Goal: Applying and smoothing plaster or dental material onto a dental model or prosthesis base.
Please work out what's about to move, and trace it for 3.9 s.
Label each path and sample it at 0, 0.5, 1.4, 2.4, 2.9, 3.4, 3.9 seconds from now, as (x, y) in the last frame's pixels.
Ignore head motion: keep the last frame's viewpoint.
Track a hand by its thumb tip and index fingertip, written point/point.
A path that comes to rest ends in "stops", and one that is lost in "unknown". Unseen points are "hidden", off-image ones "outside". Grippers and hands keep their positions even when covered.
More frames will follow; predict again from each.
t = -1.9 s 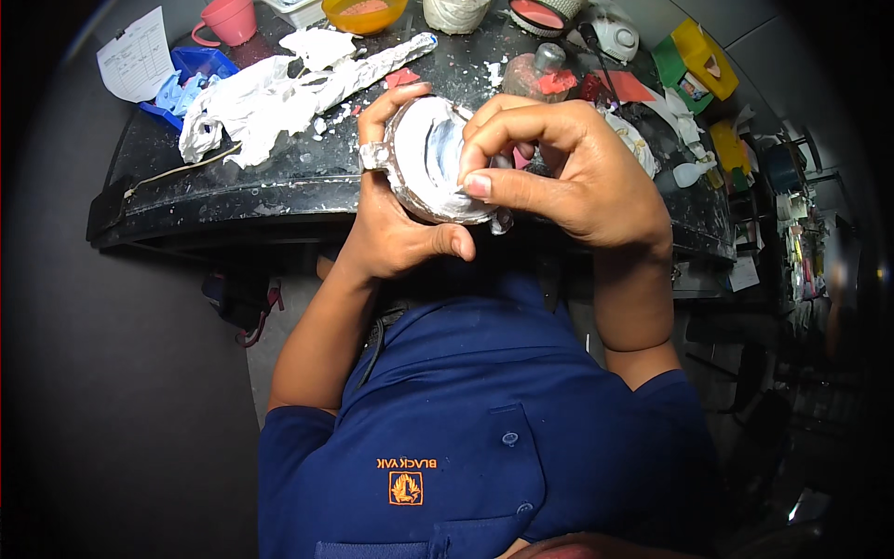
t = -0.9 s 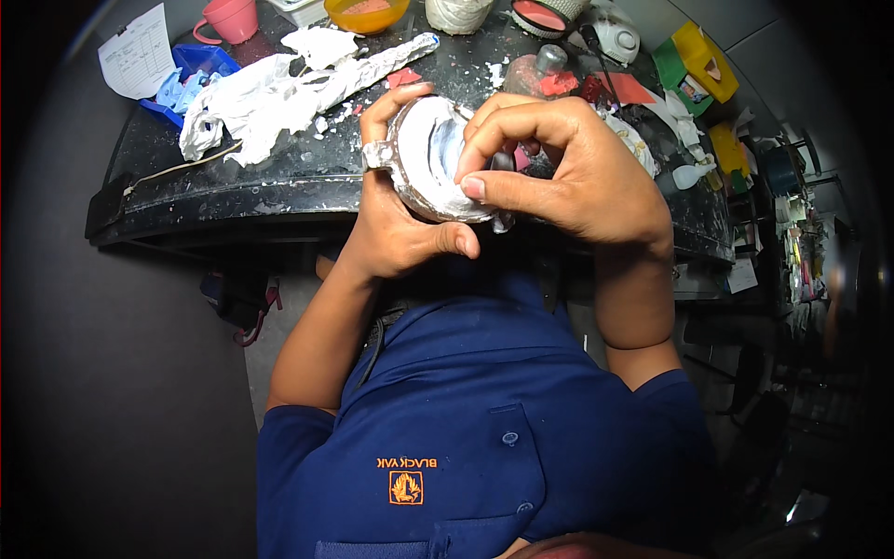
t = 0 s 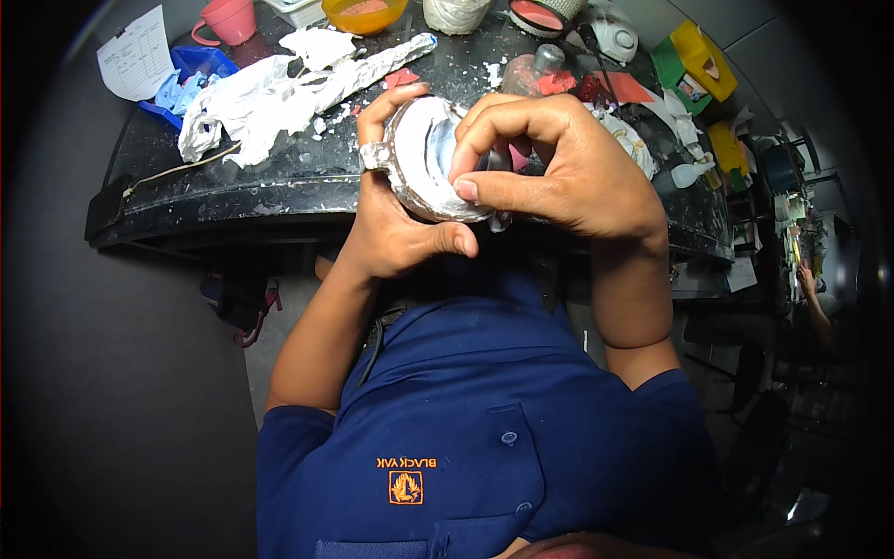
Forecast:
round metal dental flask with white plaster: (437, 156) (438, 155) (433, 154) (423, 145) (406, 134) stops
right hand: (469, 195)/(464, 178) (490, 194)/(483, 163) (491, 214)/(467, 190) (526, 112)/(520, 106) (525, 127)/(520, 117) (518, 141)/(515, 138) (521, 150)/(514, 143)

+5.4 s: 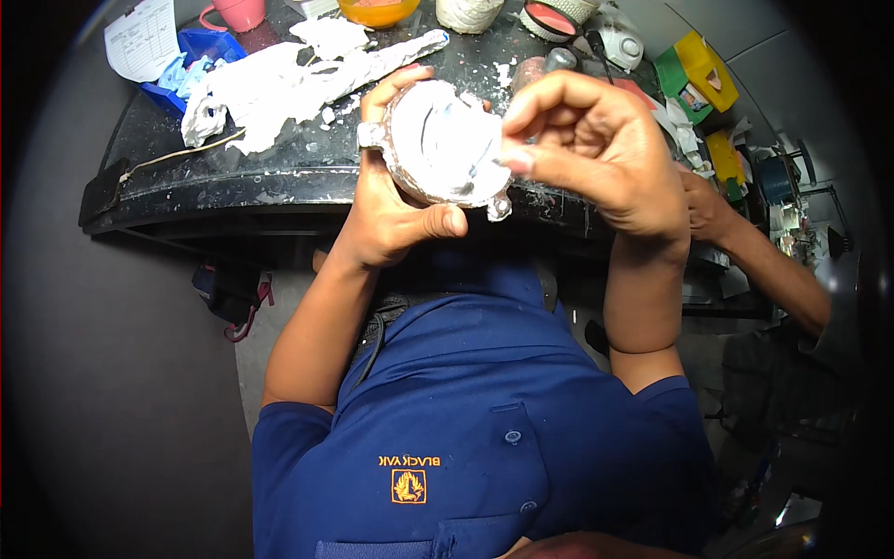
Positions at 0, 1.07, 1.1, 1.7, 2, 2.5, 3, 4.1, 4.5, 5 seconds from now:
round metal dental flask with white plaster: (446, 144) (442, 147) (442, 147) (444, 149) (445, 148) (443, 149) (437, 141) (435, 137) (431, 136) (429, 131)
left hand: (477, 229)/(417, 72) (483, 243)/(422, 76) (483, 241)/(422, 77) (486, 245)/(428, 75) (482, 241)/(424, 74) (480, 246)/(424, 75) (472, 225)/(417, 73) (452, 207)/(413, 73) (449, 206)/(407, 79) (446, 193)/(413, 81)
right hand: (518, 159)/(512, 127) (470, 179)/(469, 161) (470, 180)/(470, 162) (473, 185)/(467, 162) (468, 187)/(465, 158) (468, 193)/(463, 169) (474, 192)/(470, 173) (479, 223)/(499, 124) (484, 235)/(479, 132) (484, 240)/(470, 154)

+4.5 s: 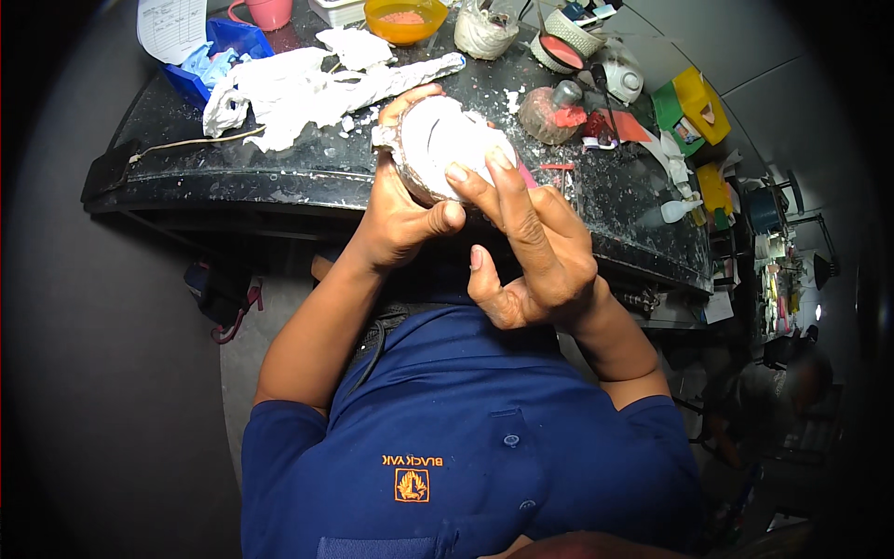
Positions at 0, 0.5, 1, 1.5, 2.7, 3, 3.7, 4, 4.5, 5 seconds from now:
round metal dental flask with white plaster: (450, 152) (449, 148) (453, 155) (455, 156) (454, 153) (460, 159) (457, 181) (457, 194) (462, 214) (455, 192)
left hand: (466, 217)/(429, 97) (463, 205)/(434, 100) (455, 214)/(430, 94) (455, 215)/(439, 99) (459, 220)/(443, 95) (486, 254)/(428, 89) (513, 265)/(412, 138) (514, 247)/(416, 168) (423, 241)/(439, 110) (511, 306)/(389, 124)
right hand: (492, 247)/(500, 152) (491, 253)/(487, 172) (497, 229)/(497, 167) (473, 233)/(467, 178) (474, 248)/(461, 186) (518, 238)/(518, 205) (503, 225)/(493, 236) (499, 235)/(496, 239) (502, 256)/(504, 256) (522, 248)/(543, 216)

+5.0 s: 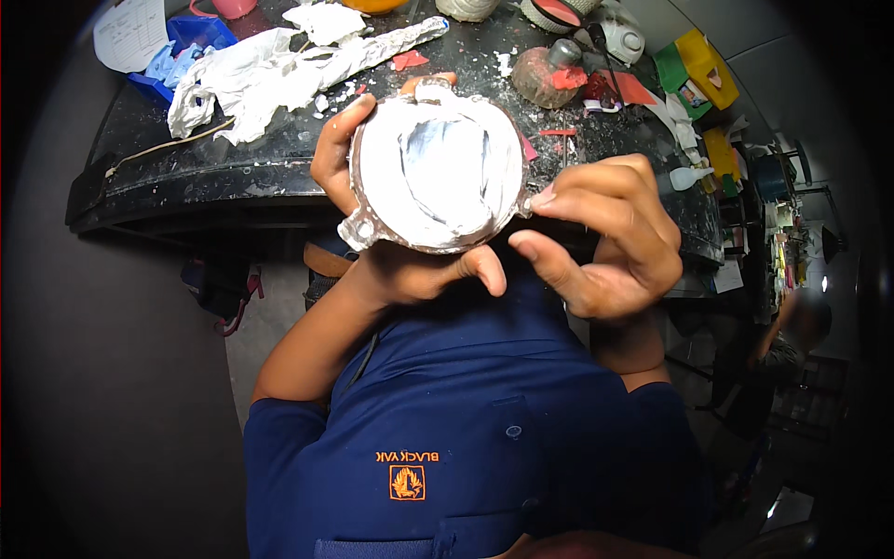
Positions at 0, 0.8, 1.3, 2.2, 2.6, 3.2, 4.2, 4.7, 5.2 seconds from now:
round metal dental flask with white plaster: (440, 170) (452, 179) (456, 174) (455, 171) (461, 168) (458, 157) (489, 204) (483, 218) (480, 225)
left hand: (512, 295)/(357, 100) (499, 325)/(393, 98) (504, 305)/(402, 98) (493, 282)/(420, 98) (497, 275)/(424, 97) (392, 196)/(434, 95) (402, 125)/(508, 144) (414, 161)/(481, 150) (411, 168)/(476, 153)
right hand: (521, 230)/(545, 194) (498, 262)/(494, 225) (496, 263)/(495, 227) (493, 228)/(492, 203) (493, 239)/(489, 203) (547, 272)/(532, 243) (489, 298)/(545, 135) (481, 319)/(545, 152) (479, 325)/(540, 168)

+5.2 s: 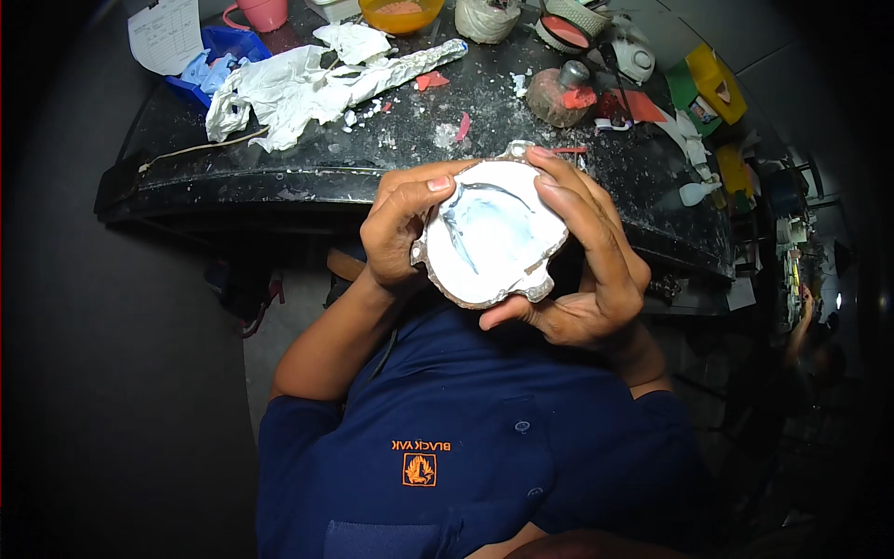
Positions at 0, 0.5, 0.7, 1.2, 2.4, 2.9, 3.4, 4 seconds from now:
round metal dental flask with white plaster: (492, 232) (490, 235) (490, 234) (469, 232) (480, 241) (483, 244) (480, 240) (536, 214)
left hand: (432, 180)/(491, 169) (445, 173)/(493, 171) (446, 163)/(494, 169) (410, 175)/(452, 170) (432, 216)/(457, 177) (434, 209)/(461, 182) (423, 185)/(458, 178) (475, 134)/(502, 133)
right hand: (488, 322)/(543, 180) (488, 327)/(541, 188) (486, 319)/(543, 185) (477, 311)/(522, 182) (493, 305)/(524, 189) (494, 310)/(530, 190) (494, 301)/(525, 187) (584, 237)/(563, 171)

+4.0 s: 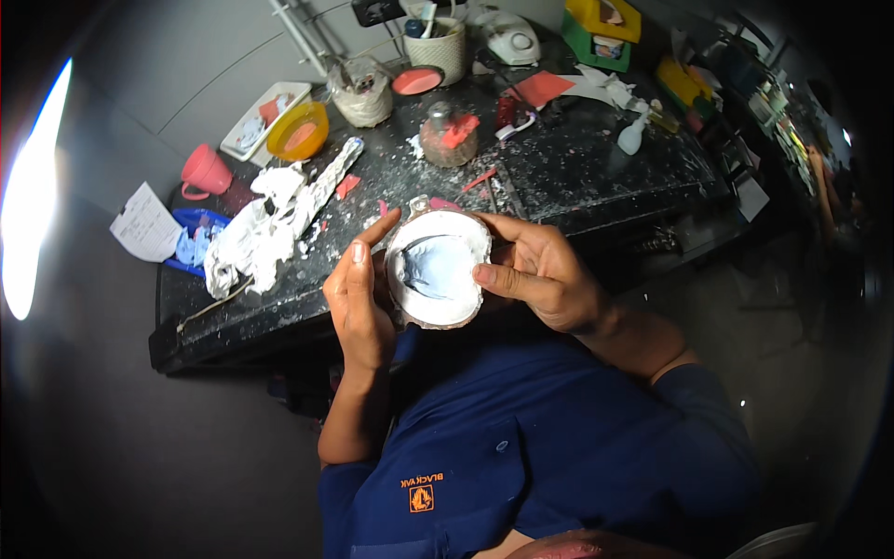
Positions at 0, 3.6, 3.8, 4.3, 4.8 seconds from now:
pink wax sheet piece: (444, 204) (444, 204) (444, 204) (441, 216) (326, 256)
left hand: (354, 241)/(394, 214) (355, 239)/(343, 223) (415, 240)/(389, 206) (443, 239)/(430, 192) (337, 264)/(300, 234)

